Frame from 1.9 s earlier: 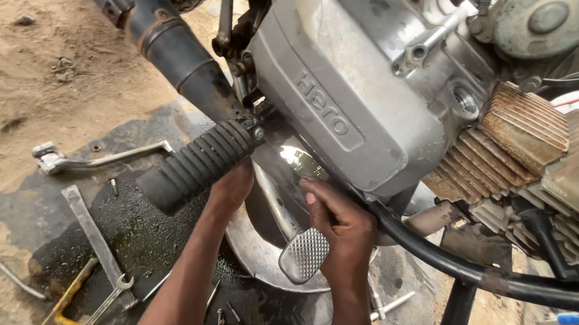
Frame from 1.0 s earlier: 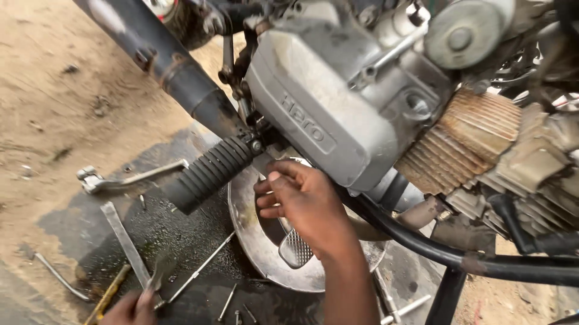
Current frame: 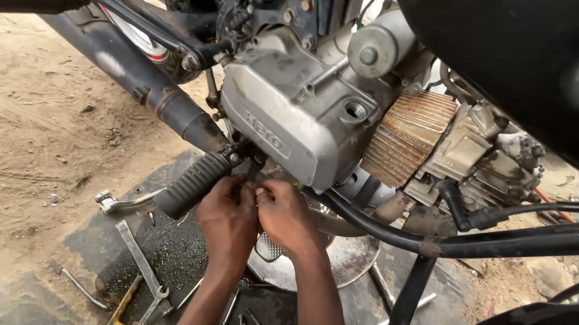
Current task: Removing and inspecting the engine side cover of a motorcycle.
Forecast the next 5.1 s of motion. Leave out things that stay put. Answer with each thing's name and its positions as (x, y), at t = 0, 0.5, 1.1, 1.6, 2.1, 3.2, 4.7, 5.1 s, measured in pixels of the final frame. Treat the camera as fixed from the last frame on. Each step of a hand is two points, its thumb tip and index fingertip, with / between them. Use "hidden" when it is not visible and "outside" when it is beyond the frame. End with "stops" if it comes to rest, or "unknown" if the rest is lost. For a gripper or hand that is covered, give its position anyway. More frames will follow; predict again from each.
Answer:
metal pliers: (251, 178) (245, 183) (241, 185) (241, 187) (244, 191) hidden hidden hidden
left hand: (246, 184)/(243, 175) (245, 182)/(256, 202) (227, 184)/(241, 205) (229, 192)/(243, 209) (244, 198)/(243, 222) (242, 199)/(249, 194) (252, 185)/(255, 180) (246, 185)/(249, 187)
right hand: (259, 189)/(253, 192) (250, 176)/(261, 203) (251, 174)/(245, 186) (252, 172)/(243, 193) (252, 179)/(242, 195) (275, 190)/(263, 187) (274, 188)/(262, 187) (269, 194)/(257, 194)

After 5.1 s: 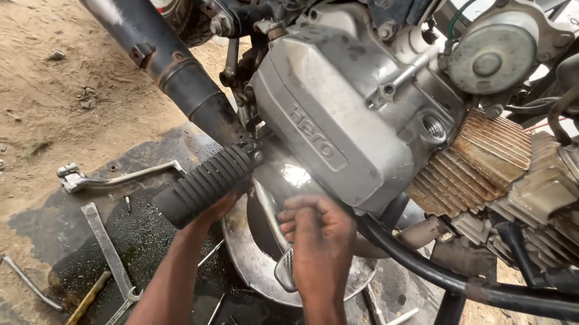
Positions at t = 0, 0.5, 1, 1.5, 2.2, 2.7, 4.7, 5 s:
left hand: (254, 185)/(256, 187) (248, 176)/(255, 179) (297, 235)/(305, 233) (264, 194)/(275, 187) (260, 176)/(265, 170) (292, 230)/(296, 220) unknown
right hand: (301, 211)/(285, 208) (296, 209)/(283, 206) (298, 207)/(284, 203) (301, 205)/(285, 205) (295, 200)/(282, 202) (297, 199)/(282, 200) (302, 185)/(293, 183) (301, 187)/(291, 181)

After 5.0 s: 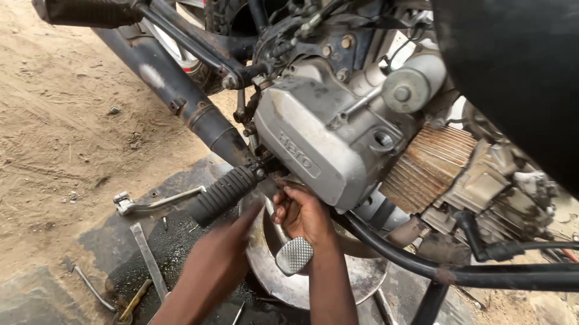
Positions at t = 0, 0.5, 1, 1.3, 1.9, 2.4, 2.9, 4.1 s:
left hand: (239, 237)/(254, 199) (279, 211)/(284, 185) (278, 213)/(275, 179) (281, 212)/(278, 189) (285, 205)/(280, 183) (280, 203)/(278, 192) (285, 206)/(279, 194) (290, 208)/(282, 198)
right hand: (289, 188)/(281, 184) (287, 191)/(291, 194) (285, 187)/(285, 194) (283, 190)/(284, 200) (288, 188)/(289, 191) (282, 187)/(284, 191) (286, 185)/(291, 192) (286, 186)/(291, 194)

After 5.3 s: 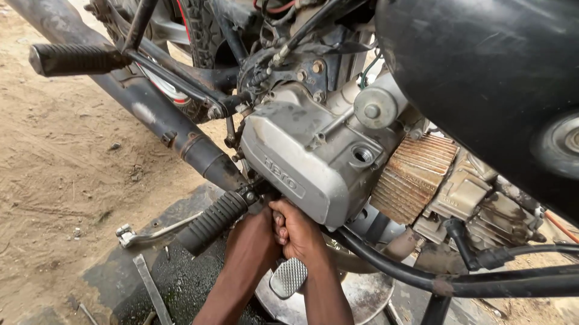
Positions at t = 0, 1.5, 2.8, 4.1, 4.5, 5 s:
silver Hero engine side cover: (306, 161) (306, 161) (298, 155) (295, 151) (287, 151) (293, 149)
left hand: (274, 232)/(274, 224) (275, 230)/(268, 214) (243, 104)/(254, 148) (241, 87)/(230, 107) (239, 95)/(239, 99) (250, 86)/(225, 96)
right hand: (273, 203)/(282, 209) (272, 205)/(280, 212) (356, 179)/(327, 195) (349, 173)/(324, 198) (345, 168)/(320, 195) (351, 166)/(326, 191)

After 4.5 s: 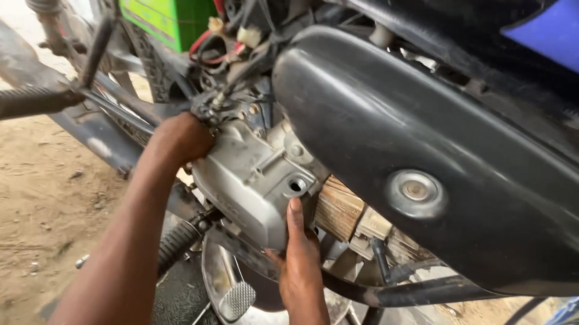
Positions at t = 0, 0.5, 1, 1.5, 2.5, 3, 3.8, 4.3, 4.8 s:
left hand: (205, 132)/(205, 134) (214, 124)/(191, 134) (216, 120)/(198, 130) (219, 127)/(196, 137) (204, 126)/(204, 129) (213, 127)/(195, 135) (203, 132)/(196, 132) (214, 133)/(197, 135) (215, 132)/(201, 141)
right hand: (297, 202)/(284, 220) (301, 202)/(289, 217) (305, 202)/(300, 216) (305, 206)/(298, 213) (306, 206)/(297, 215) (304, 205)/(297, 215) (305, 203)/(297, 215) (303, 205)/(299, 219) (303, 206)/(299, 219)

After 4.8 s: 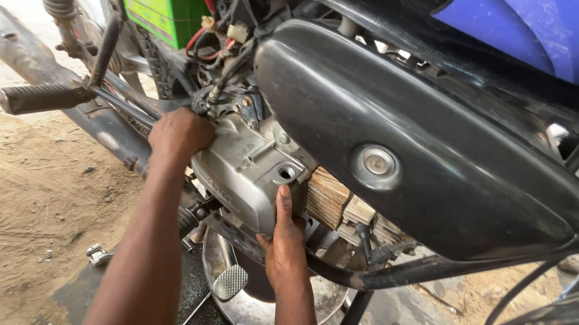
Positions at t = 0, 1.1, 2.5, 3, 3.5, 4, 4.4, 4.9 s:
silver Hero engine side cover: (248, 172) (249, 174) (242, 174) (242, 172) (237, 178) (242, 173) stops
left hand: (207, 125)/(195, 133) (204, 120)/(200, 126) (198, 118)/(201, 122) (195, 117)/(202, 121) (176, 146)/(190, 158) (190, 152)/(207, 160) (187, 153)/(203, 158) (186, 151)/(202, 157)
right hand: (284, 191)/(286, 209) (279, 196)/(277, 205) (271, 196)/(273, 201) (269, 194)/(273, 200) (269, 194)/(269, 195) (267, 194)/(270, 204) stops

